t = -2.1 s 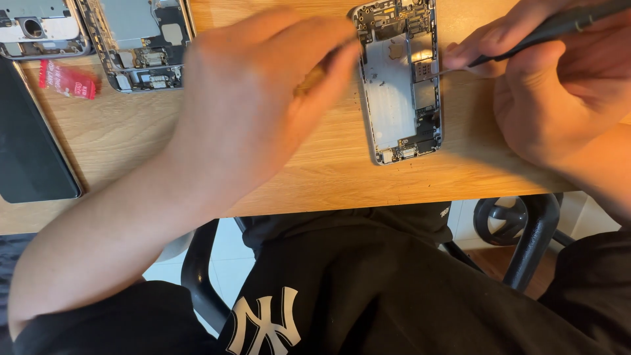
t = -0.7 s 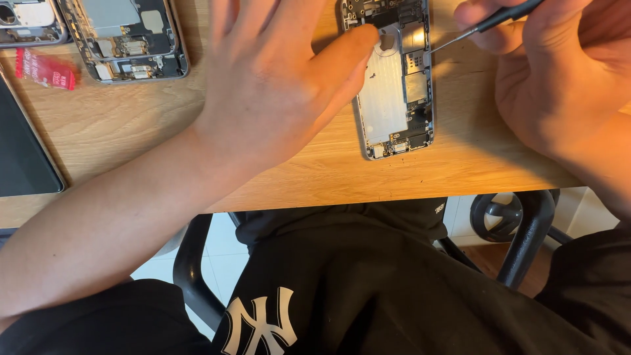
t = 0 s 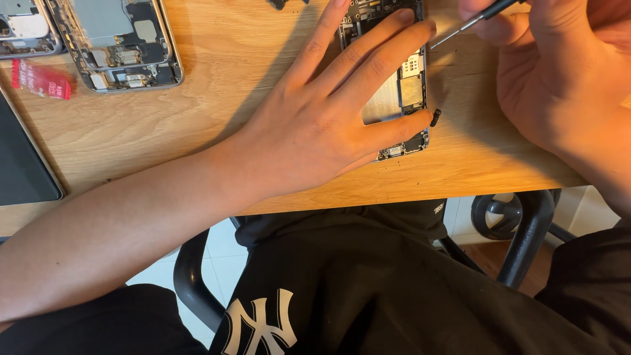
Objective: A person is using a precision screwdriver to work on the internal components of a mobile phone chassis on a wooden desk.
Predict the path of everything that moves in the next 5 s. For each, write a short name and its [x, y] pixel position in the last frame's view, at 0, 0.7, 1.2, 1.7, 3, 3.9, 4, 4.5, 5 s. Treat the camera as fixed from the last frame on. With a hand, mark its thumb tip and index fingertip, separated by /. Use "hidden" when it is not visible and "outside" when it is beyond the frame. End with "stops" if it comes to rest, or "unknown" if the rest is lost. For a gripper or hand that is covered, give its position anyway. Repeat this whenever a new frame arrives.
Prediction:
black precision screwdriver: [501, 6] [483, 99] [472, 154] [481, 160] [495, 131] [471, 156] [471, 156] [466, 177] [460, 173]
left hand: [398, 95]/[437, 104] [385, 112]/[395, 116] [398, 109]/[383, 124] [389, 101]/[387, 121] [376, 165]/[403, 16] [373, 164]/[397, 19] [373, 166]/[395, 21] [376, 161]/[398, 20] [388, 135]/[389, 28]
right hand: outside [506, 81]/[558, 89] [470, 117]/[424, 114] [479, 101]/[435, 106] [482, 143]/[501, 121] [495, 186]/[421, 155] [498, 183]/[422, 153] [498, 233]/[453, 174] [498, 220]/[451, 163]

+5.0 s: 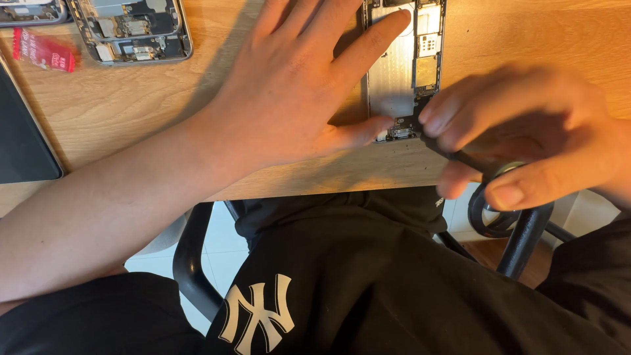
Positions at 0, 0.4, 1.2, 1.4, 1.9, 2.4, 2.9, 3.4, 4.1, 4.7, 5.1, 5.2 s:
black precision screwdriver: [465, 160] [473, 156] [466, 146] [501, 101] [538, 44] [465, 123] [451, 135] [446, 165] [418, 181] [455, 143] [490, 56] [488, 41]
left hand: [393, 123]/[398, 13] [395, 111]/[397, 16] [389, 107]/[398, 11] [388, 113]/[404, 25] [413, 91]/[403, 81] [385, 43]/[394, 18] [373, 50]/[387, 27] [373, 45]/[392, 19] [374, 57]/[392, 5] [395, 80]/[385, 6] [386, 81]/[385, 13] [382, 85]/[384, 16]
right hand: [503, 206]/[457, 150] [505, 197]/[478, 155] [478, 182]/[463, 160] [516, 103]/[442, 106] [490, 57]/[476, 58] [481, 139]/[428, 121] [453, 150]/[454, 137] [473, 210]/[439, 157] [423, 189]/[412, 206] [471, 165]/[478, 151] [490, 114]/[451, 129] [452, 67]/[438, 56]

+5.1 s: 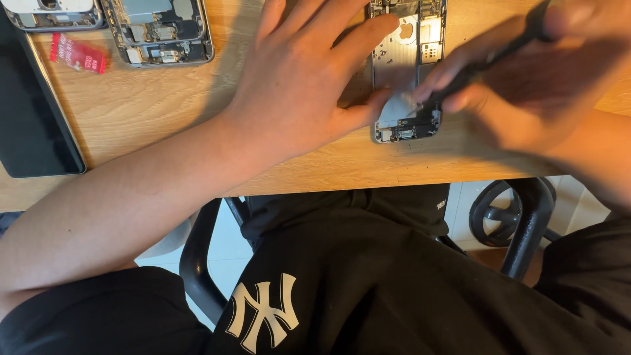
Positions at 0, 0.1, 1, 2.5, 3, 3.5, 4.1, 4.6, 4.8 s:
black precision screwdriver: [483, 63] [481, 49] [449, 111] [425, 120] [419, 167] [420, 150] [421, 155] [421, 151] [421, 133]
left hand: [389, 85]/[389, 24] [385, 88]/[388, 27] [383, 89]/[390, 49] [375, 56]/[393, 20] [376, 54]/[392, 22] [375, 60]/[390, 23] [375, 64]/[393, 18] [374, 67]/[394, 19] [377, 69]/[396, 17]
right hand: [484, 115]/[449, 129] [449, 73]/[437, 63] [431, 143]/[476, 97] [421, 142]/[439, 121] [427, 199]/[406, 173] [439, 171]/[435, 170] [437, 178]/[441, 170] [421, 173]/[453, 175] [424, 155]/[429, 146]

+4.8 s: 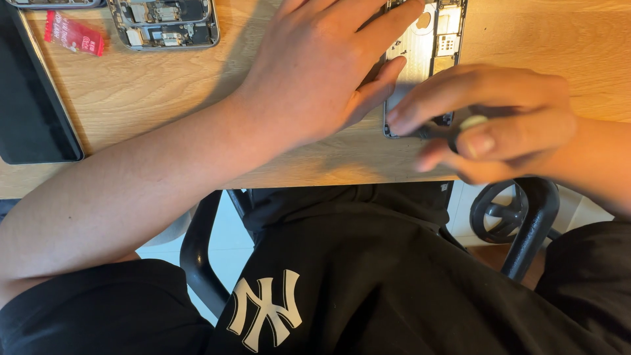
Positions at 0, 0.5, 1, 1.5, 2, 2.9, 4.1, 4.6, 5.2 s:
black precision screwdriver: [444, 128] [515, 2] [508, 69] [460, 118] [450, 149] [458, 137] [455, 92] [463, 91] [444, 120]
left hand: [396, 59]/[420, 3] [410, 73]/[408, 43] [417, 57]/[412, 30] [394, 77]/[417, 29] [400, 75]/[415, 31] [397, 70]/[413, 32] [389, 73]/[396, 70] [386, 72]/[391, 70] [393, 73]/[400, 63]
right hand: [444, 151]/[453, 142] [513, 6]/[505, 5] [504, 78]/[449, 78] [478, 138]/[429, 112] [467, 182]/[451, 150] [440, 164]/[500, 151] [435, 128]/[492, 61] [438, 132]/[500, 66] [434, 137]/[468, 132]

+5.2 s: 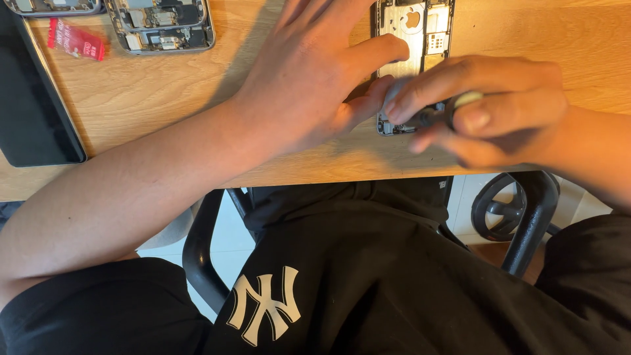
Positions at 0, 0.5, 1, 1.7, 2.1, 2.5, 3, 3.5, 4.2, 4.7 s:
black precision screwdriver: [434, 115] [508, 25] [492, 86] [448, 144] [454, 146] [453, 150] [456, 143] [463, 75] [452, 150] [486, 60]
left hand: [385, 72]/[392, 61] [407, 88]/[406, 77] [402, 58]/[414, 12] [393, 93]/[406, 33] [394, 88]/[409, 33] [395, 88]/[410, 31] [397, 86]/[408, 33] [392, 89]/[412, 39] [394, 88]/[407, 37] [396, 91]/[414, 54]
right hand: [426, 133]/[456, 126] [467, 45]/[460, 39] [468, 103]/[558, 57] [461, 177]/[444, 144] [487, 180]/[461, 140] [486, 184]/[467, 163] [476, 166]/[478, 160] [441, 112]/[512, 31] [475, 183]/[458, 148] [447, 93]/[492, 32]

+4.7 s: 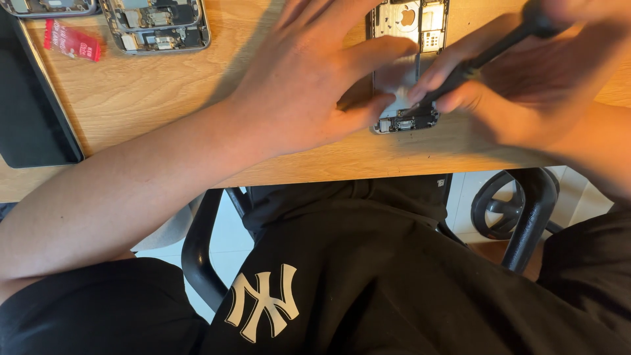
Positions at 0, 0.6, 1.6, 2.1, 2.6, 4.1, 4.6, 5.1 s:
black precision screwdriver: [478, 61] [501, 59] [460, 163] [462, 153] [459, 146] [447, 104] [450, 102] [453, 102]
left hand: [392, 92]/[408, 55] [400, 62]/[391, 51] [384, 78]/[397, 45] [389, 78]/[399, 44] [386, 79]/[399, 44] [396, 83]/[397, 67] [390, 81]/[395, 67] [388, 80]/[394, 64]
right hand: [442, 93]/[483, 34] [501, 64]/[453, 69] [481, 196]/[468, 183] [475, 186]/[458, 166] [478, 171]/[464, 146] [439, 132]/[460, 93] [442, 133]/[463, 90] [445, 129]/[461, 92]

